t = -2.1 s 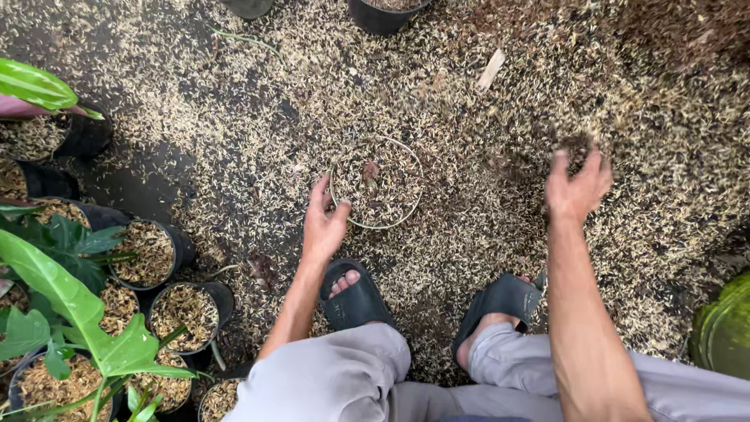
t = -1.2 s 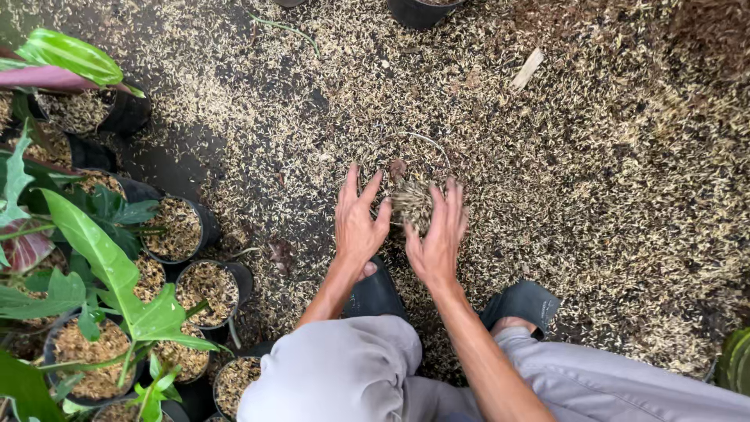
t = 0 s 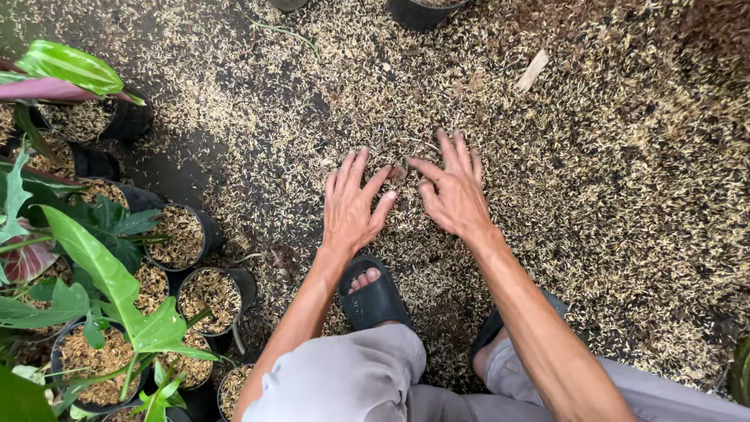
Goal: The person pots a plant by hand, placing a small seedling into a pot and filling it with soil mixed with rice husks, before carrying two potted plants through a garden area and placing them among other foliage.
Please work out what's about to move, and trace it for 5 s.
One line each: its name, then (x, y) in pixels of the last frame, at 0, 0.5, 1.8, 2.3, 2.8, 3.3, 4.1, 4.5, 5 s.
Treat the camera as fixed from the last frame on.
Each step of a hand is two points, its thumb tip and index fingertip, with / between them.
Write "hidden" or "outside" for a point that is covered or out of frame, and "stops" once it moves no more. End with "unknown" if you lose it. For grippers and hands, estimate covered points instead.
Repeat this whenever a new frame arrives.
left hand: (391, 194)/(384, 167) (391, 199)/(379, 165) (385, 197)/(350, 171) (395, 216)/(343, 175) (415, 196)/(400, 169) (396, 189)/(392, 174) (395, 202)/(385, 171) (387, 195)/(370, 161) (362, 184)/(343, 160)
right hand: (426, 182)/(409, 160) (429, 187)/(436, 151) (438, 173)/(457, 144) (450, 230)/(475, 197) (455, 173)/(462, 150) (422, 186)/(417, 156) (421, 187)/(422, 149) (421, 181)/(404, 149) (444, 178)/(467, 149)

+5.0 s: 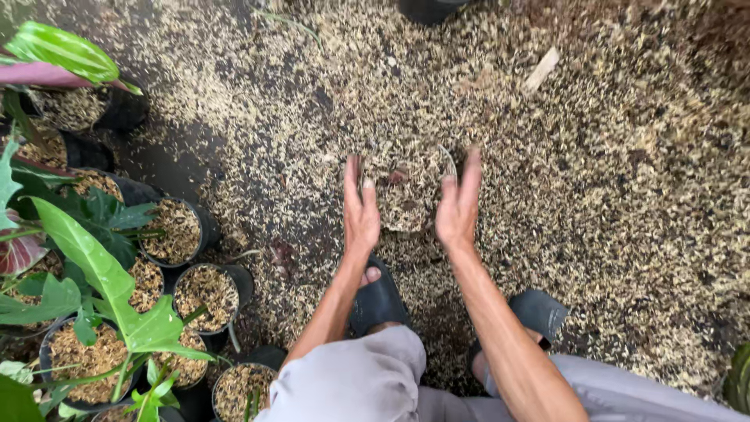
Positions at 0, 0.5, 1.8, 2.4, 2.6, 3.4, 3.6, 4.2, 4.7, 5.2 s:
left hand: (368, 180)/(348, 156) (371, 175)/(386, 141) (393, 186)/(385, 162) (393, 199)/(377, 185) (399, 200)/(381, 178) (413, 256)/(411, 227) (412, 251)/(407, 228) (404, 223)/(383, 216) (389, 194)/(371, 168) (402, 172)/(398, 148)
right hand: (451, 176)/(475, 148) (456, 232)/(480, 195) (442, 178)/(434, 154) (444, 203)/(451, 176) (442, 210)/(451, 181) (431, 247)/(435, 219) (425, 250)/(427, 221) (451, 221)/(455, 206) (461, 194)/(452, 162) (437, 165)/(420, 149)

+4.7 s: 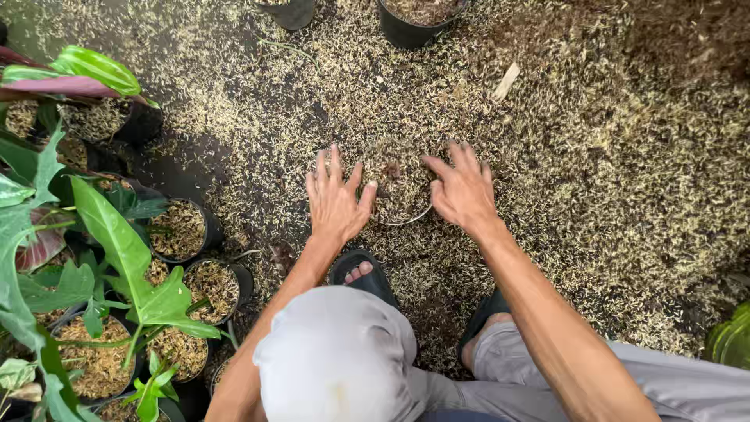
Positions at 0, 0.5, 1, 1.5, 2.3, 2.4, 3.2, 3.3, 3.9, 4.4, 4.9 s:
white pot with rice-husk soil and a reddish seedling: (395, 182) (395, 182) (393, 176) (394, 179) (396, 180) (394, 182) (417, 47) (416, 30) outside hidden hidden
dark pot with a pale-leaved seedling: (288, 11) (288, 11) (288, 11) (288, 11) (288, 11) (288, 11) outside outside outside hidden hidden
left hand: (374, 180)/(358, 159) (385, 159)/(382, 141) (356, 167)/(342, 151) (384, 196)/(351, 160) (383, 223)/(345, 192) (393, 215)/(350, 179) (285, 7)/(273, 19) outside/(267, 13) outside unknown
right hand: (439, 180)/(430, 154) (416, 155)/(401, 144) (424, 174)/(430, 139) (433, 182)/(438, 152) (424, 201)/(433, 161) (421, 202)/(434, 160) (461, 75)/(456, 34) (456, 60)/(456, 16) outside unknown

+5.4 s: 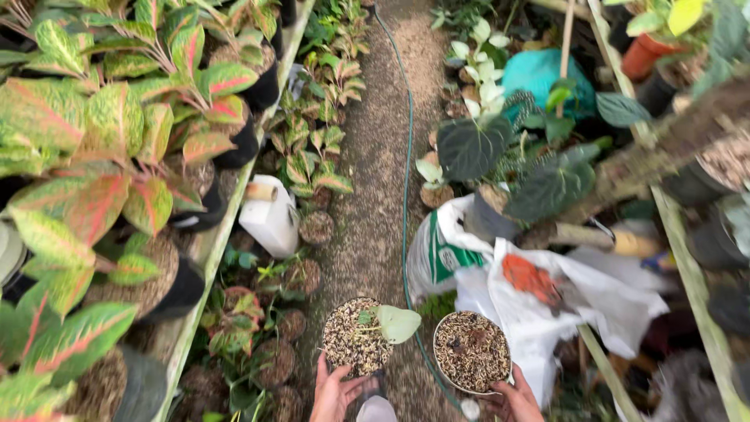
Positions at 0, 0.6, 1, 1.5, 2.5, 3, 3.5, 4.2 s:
white pot with rice-husk soil and a reddish seedling: (471, 353) (426, 174) (425, 65) outside outside outside outside outside
dark pot with a pale-leaved seedling: (357, 336) (352, 135) (360, 26) outside outside outside outside outside
left hand: (345, 366)/(324, 351) (343, 177)/(327, 176) (350, 68)/(334, 75) outside outside outside outside outside
right hand: (493, 383)/(499, 354) (431, 178)/(440, 164) (436, 71)/(441, 69) outside outside outside outside outside

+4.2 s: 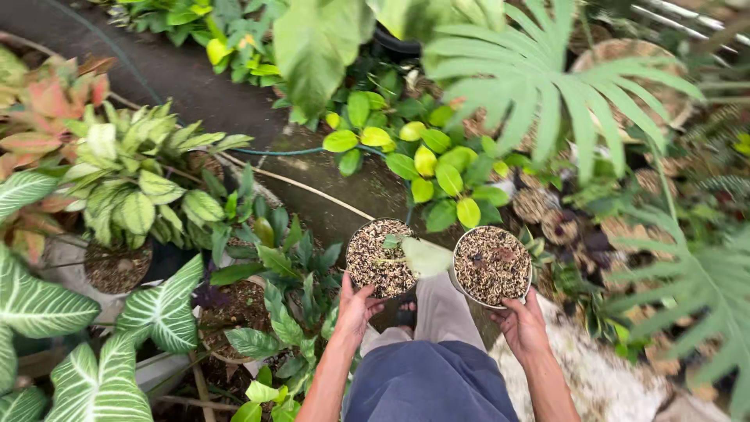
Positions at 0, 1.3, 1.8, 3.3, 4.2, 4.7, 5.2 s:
white pot with rice-husk soil and a reddish seedling: (492, 266) (247, 44) outside outside outside outside outside
dark pot with a pale-leaved seedling: (382, 258) (175, 82) outside outside outside outside outside
left hand: (371, 287)/(355, 265) (173, 93)/(162, 100) outside outside outside outside outside
right hand: (507, 300)/(514, 276) (262, 43)/(268, 34) outside outside outside outside outside

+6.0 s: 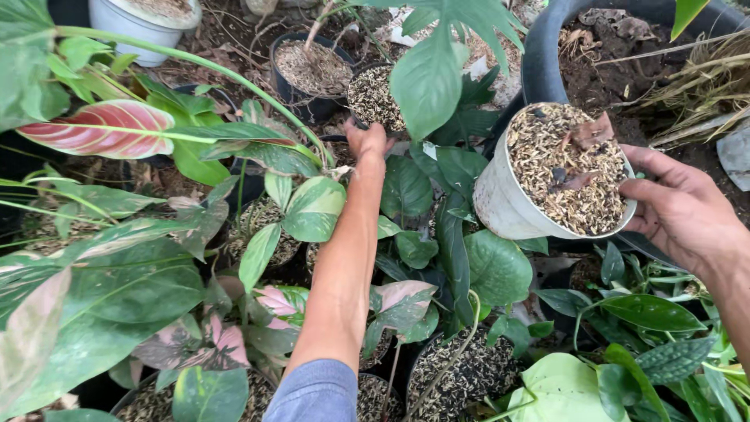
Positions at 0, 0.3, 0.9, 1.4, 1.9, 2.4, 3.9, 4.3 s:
white pot with rice-husk soil and a reddish seedling: (557, 173) (561, 179) (571, 192) (567, 193) (568, 199) (565, 192) (416, 86) (427, 103)
left hand: (379, 125)/(357, 116) (392, 125)/(366, 124) (386, 129)/(360, 133) (384, 130)/(356, 126) (382, 114)/(362, 108) (405, 111)/(393, 116) (396, 90)/(382, 84) (425, 113)/(410, 97)
right hand: (626, 185)/(608, 155) (629, 183)/(607, 152) (645, 192)/(618, 163) (641, 190)/(615, 163) (640, 193)/(613, 166) (638, 195)/(615, 165) (536, 169)/(564, 106) (531, 171)/(556, 107)

